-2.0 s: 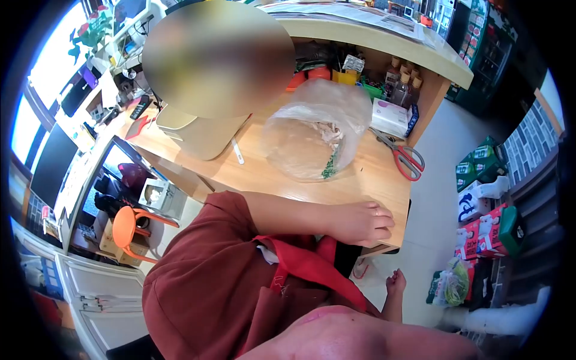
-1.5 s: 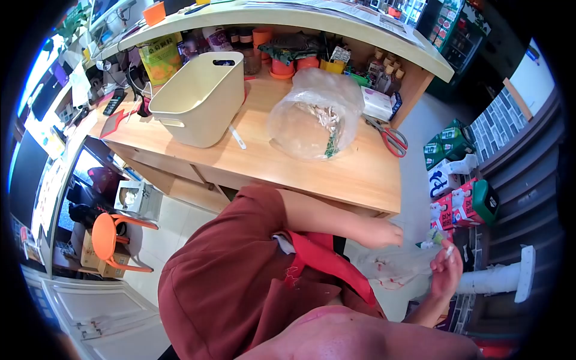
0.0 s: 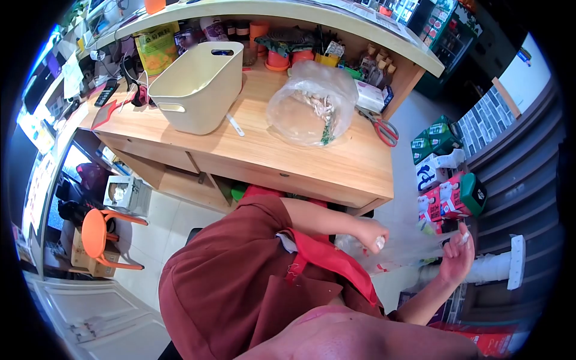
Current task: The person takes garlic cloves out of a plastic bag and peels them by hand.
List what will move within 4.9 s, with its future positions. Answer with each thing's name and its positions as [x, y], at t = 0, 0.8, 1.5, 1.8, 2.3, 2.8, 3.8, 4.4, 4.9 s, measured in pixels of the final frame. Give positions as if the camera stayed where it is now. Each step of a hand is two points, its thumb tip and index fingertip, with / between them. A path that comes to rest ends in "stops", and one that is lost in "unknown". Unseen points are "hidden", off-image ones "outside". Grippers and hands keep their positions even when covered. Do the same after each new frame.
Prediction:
garlic bulb: [380, 242] [324, 115] [315, 110] [313, 111] hidden hidden [305, 103] [311, 105] [309, 101]
clear plastic bag with red print: [399, 247] [357, 234] hidden hidden hidden hidden hidden hidden hidden
left hand: [374, 253]/[383, 242] [327, 128]/[330, 113] [322, 117]/[322, 110] [321, 116]/[321, 112] [320, 113]/[319, 112] [309, 97]/[312, 100] [312, 109]/[310, 104] [316, 112]/[310, 104] [314, 104]/[313, 92]
right hand: [468, 241]/[463, 223] [397, 216]/[395, 216] [351, 241]/[349, 242] [382, 220]/[382, 224] [338, 118]/[336, 114] [310, 96]/[311, 97] [313, 101]/[313, 101] [321, 100]/[319, 102] [321, 99]/[322, 96]

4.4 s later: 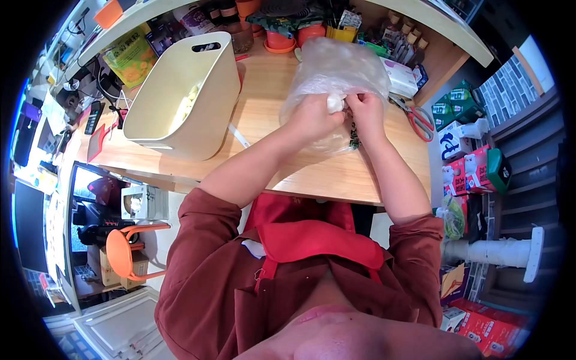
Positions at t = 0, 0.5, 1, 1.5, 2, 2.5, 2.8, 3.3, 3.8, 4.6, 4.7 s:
garlic bulb: [335, 103] [331, 97] [323, 96] [327, 98] [328, 97] [328, 99] [331, 99] [337, 97] [328, 97] stops
left hand: [343, 116]/[332, 102] [340, 105]/[336, 87] [336, 104]/[334, 89] [338, 111]/[329, 99] [348, 110]/[340, 97] [339, 111]/[340, 96] [344, 113]/[340, 97] [343, 112]/[336, 90] [337, 109]/[332, 91] [334, 117]/[333, 101] [335, 116]/[334, 98]
right hand: [346, 95]/[343, 96] [346, 92]/[346, 86] [335, 100]/[332, 96] [334, 99]/[334, 94] [337, 96]/[338, 92] [338, 100]/[337, 95] [341, 98]/[342, 92] [346, 102]/[346, 91] [349, 98]/[346, 89] [334, 107]/[331, 102] [334, 107]/[333, 102]

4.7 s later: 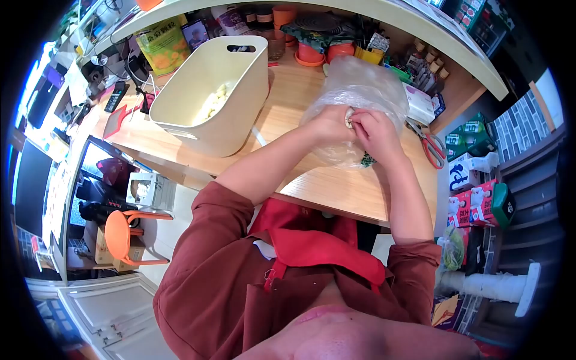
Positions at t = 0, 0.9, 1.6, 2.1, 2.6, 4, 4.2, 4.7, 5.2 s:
left hand: [356, 133]/[357, 117] [365, 128]/[363, 109] [355, 126]/[354, 110] [357, 123]/[359, 105] [357, 130]/[359, 109] [353, 118]/[353, 106] [347, 118]/[348, 108] [349, 119]/[353, 112] [351, 130]/[359, 115]
right hand: [356, 125]/[356, 120] [370, 121]/[371, 111] [358, 115]/[365, 115] [359, 119]/[363, 119] [361, 120]/[364, 120] [363, 120]/[362, 114] [357, 120]/[358, 116] [361, 121]/[356, 114] [356, 124]/[354, 122]

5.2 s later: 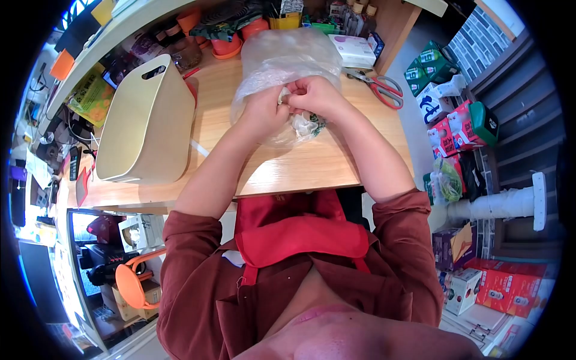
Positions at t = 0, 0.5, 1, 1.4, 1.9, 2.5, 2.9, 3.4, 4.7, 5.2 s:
left hand: [282, 106]/[286, 87] [280, 104]/[285, 88] [274, 93]/[282, 75] [270, 90]/[275, 75] [270, 89]/[273, 92] [270, 87]/[282, 91] [275, 89]/[285, 88] [273, 87]/[280, 88] [266, 77]/[274, 70] [272, 82]/[280, 88]
right hand: [286, 98]/[285, 97] [291, 93]/[285, 91] [294, 90]/[286, 85] [286, 85]/[286, 85] [280, 93]/[280, 88] [289, 87]/[284, 84] [292, 84]/[288, 82] [289, 82]/[287, 84] [286, 81]/[284, 91] [280, 89]/[283, 96]

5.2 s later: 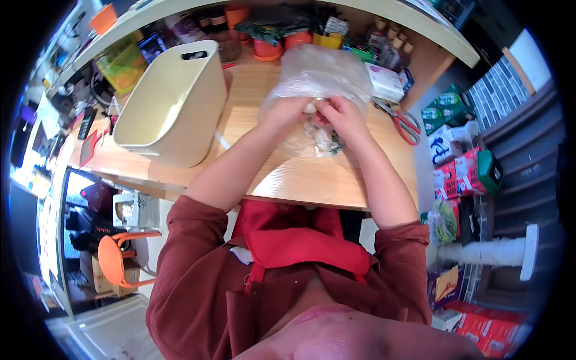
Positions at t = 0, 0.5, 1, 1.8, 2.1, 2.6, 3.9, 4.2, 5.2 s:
garlic bulb: [311, 108] [314, 106] [318, 109] [314, 114] [304, 100] [301, 95] [309, 110] [317, 112] [310, 117]
left hand: [308, 95]/[315, 102] [309, 93]/[319, 101] [318, 100]/[319, 94] [316, 121]/[325, 102] [300, 98]/[309, 77] [295, 89]/[307, 68] [307, 106]/[320, 93] [318, 113]/[325, 95] [319, 124]/[316, 102]
right hand: [316, 103]/[316, 111] [315, 106]/[313, 104] [326, 94]/[316, 99] [326, 105]/[326, 94] [344, 85]/[346, 70] [312, 139]/[308, 132] [327, 115]/[323, 107] [331, 98]/[332, 91] [307, 116]/[315, 117]

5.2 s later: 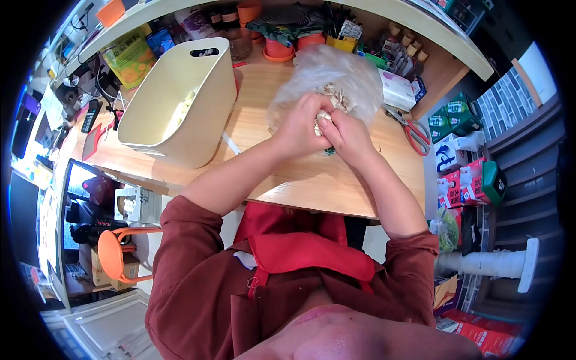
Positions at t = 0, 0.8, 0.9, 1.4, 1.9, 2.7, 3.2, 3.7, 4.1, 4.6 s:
garlic bulb: [323, 123] [311, 107] [310, 106] [324, 156] [315, 156] stops
single garlic clove: hidden [340, 109] [345, 104] [333, 110] [332, 111] [326, 111] [327, 110] [329, 110] [330, 111] [326, 115]
left hand: [332, 131]/[330, 108] [327, 119]/[318, 99] [326, 121]/[318, 100] [320, 171]/[332, 152] [330, 118]/[323, 112] [316, 103]/[313, 98] [323, 106]/[322, 106] [322, 107]/[323, 108] [323, 110]/[323, 111] [322, 116]/[322, 115]
right hand: [320, 122]/[328, 123] [345, 110]/[335, 106] [351, 106]/[339, 99] [340, 108]/[328, 101] [337, 106]/[328, 102] [330, 111]/[325, 101] [327, 117]/[327, 105] [329, 115]/[333, 104] [331, 116]/[334, 107] [331, 119]/[329, 111]

